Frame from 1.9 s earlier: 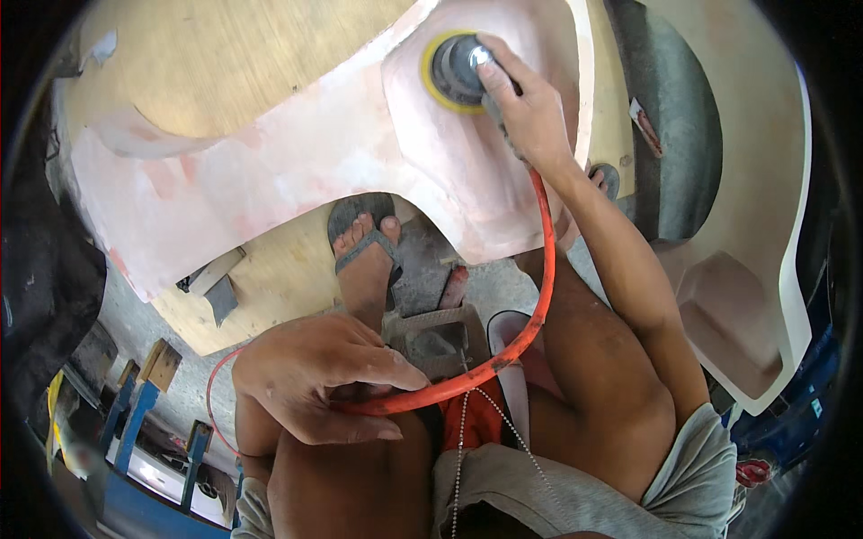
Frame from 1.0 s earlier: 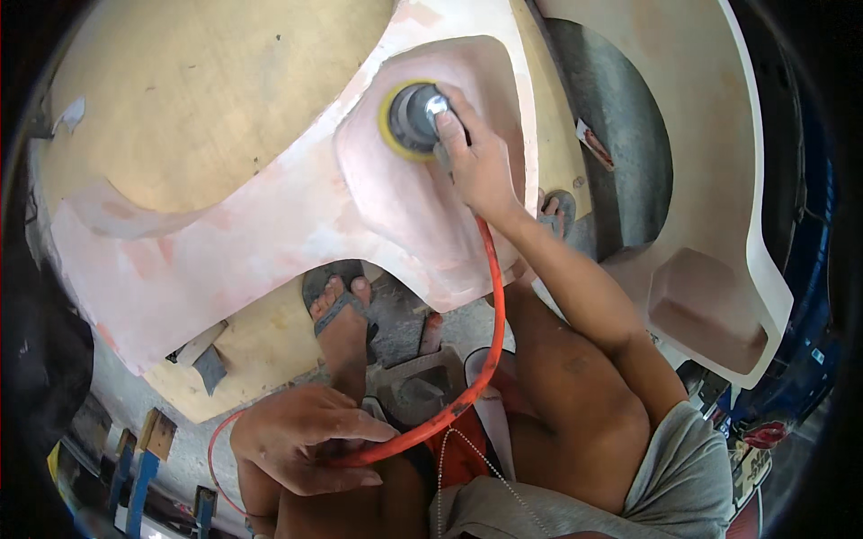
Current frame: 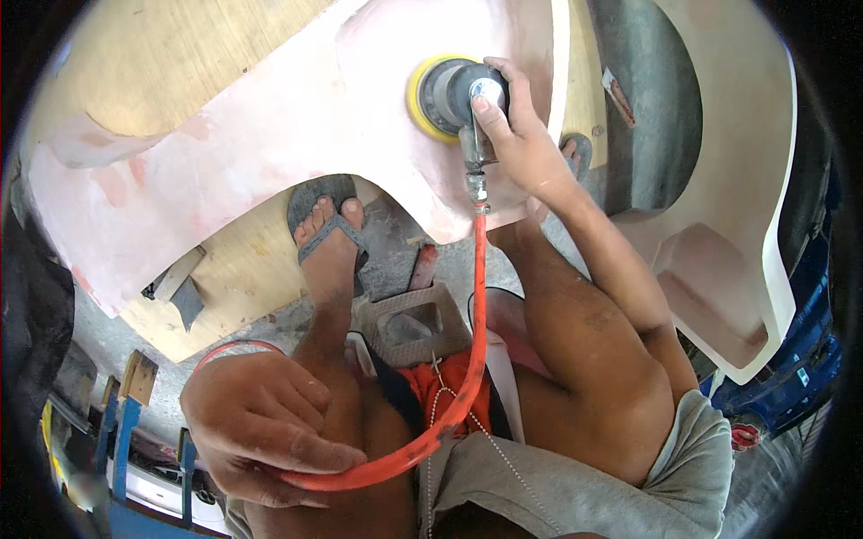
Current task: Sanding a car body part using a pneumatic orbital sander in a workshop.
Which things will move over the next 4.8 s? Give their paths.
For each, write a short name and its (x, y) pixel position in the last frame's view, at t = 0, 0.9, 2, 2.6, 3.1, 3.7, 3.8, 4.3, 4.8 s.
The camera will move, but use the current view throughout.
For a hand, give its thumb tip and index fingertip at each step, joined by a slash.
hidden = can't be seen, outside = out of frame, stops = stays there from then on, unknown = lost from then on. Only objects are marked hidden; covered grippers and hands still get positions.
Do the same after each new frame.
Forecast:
pneumatic orbital sander with yellow pad: (456, 100) (455, 126) (457, 132) (464, 127) (455, 125) (447, 118) (447, 116) (455, 92) (445, 118)
orange-red air hose: (418, 451) hidden (118, 274) (153, 94) stops
left hand: (318, 496)/(350, 461) (28, 249)/(28, 243) (152, 110)/(110, 92) (213, 139)/(172, 121) (213, 101)/(168, 91) (208, 103)/(167, 95) (210, 101)/(168, 94) (215, 100)/(171, 93) (218, 101)/(174, 95)
right hand: (479, 97)/(491, 60) (466, 146)/(470, 95) (447, 129)/(482, 94) (453, 117)/(495, 93) (439, 132)/(479, 107) (433, 133)/(470, 106) (435, 127)/(473, 101) (444, 84)/(488, 57) (434, 110)/(476, 91)

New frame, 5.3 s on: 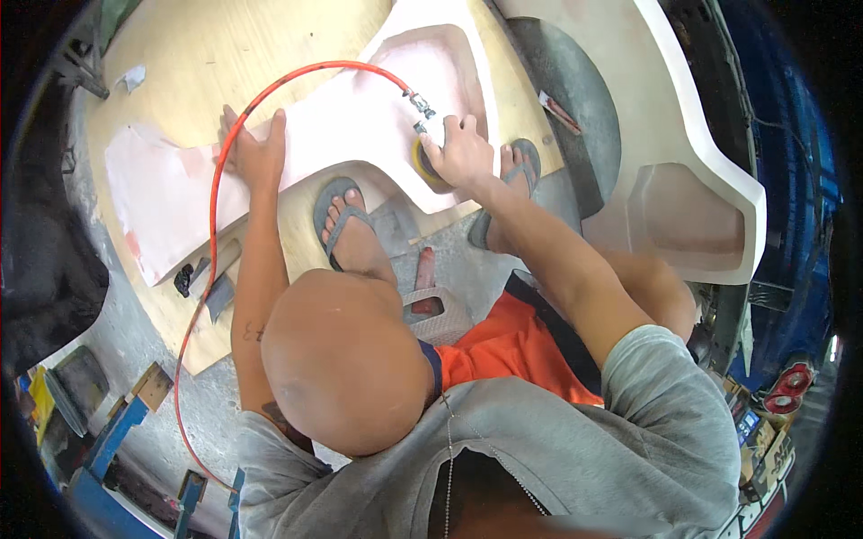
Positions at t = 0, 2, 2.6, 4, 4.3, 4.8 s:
pneumatic orbital sander with yellow pad: (431, 146) (457, 98) (446, 142) (439, 160) (460, 149) (468, 146)
orange-red air hose: (229, 139) hidden hidden hidden (236, 134) (234, 161)
right hand: (423, 140)/(448, 129) (478, 132)/(468, 119) (441, 165)/(437, 152) (444, 167)/(446, 152) (460, 149)/(451, 131) (469, 147)/(460, 129)

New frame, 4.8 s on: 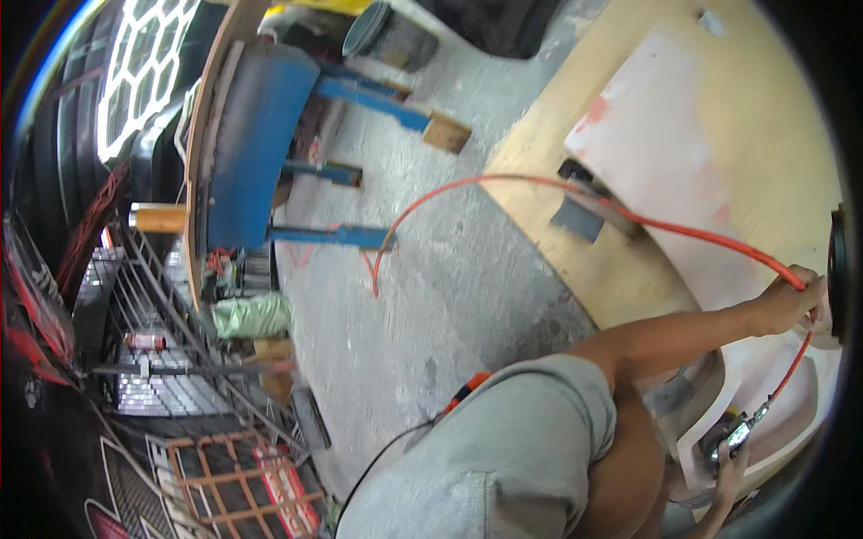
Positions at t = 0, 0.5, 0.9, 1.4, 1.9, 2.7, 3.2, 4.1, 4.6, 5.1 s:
pneumatic orbital sander with yellow pad: (725, 441) (723, 440) (724, 435) (726, 426) (717, 430) (752, 407) (722, 421) (745, 410) (741, 424) (758, 412)
orange-red air hose: (728, 243) (735, 248) (743, 245) (766, 236) (767, 240) (774, 245) (770, 252) (772, 289) (712, 259) (746, 230)
left hand: (823, 283)/(813, 313) (818, 273)/(811, 311) (805, 272)/(801, 306) (809, 226)/(815, 276) (808, 234)/(812, 279) (817, 223)/(823, 272) (814, 232)/(816, 279) (793, 204)/(761, 246) (748, 243)/(732, 276) (827, 259)/(798, 322)
right hand: (724, 445)/(740, 427) (719, 443)/(733, 425) (713, 441)/(731, 421) (717, 430)/(735, 424) (709, 434)/(724, 430) (749, 410)/(758, 407) (713, 425)/(733, 414) (735, 412)/(746, 395) (730, 438)/(745, 415) (750, 442)/(767, 413)

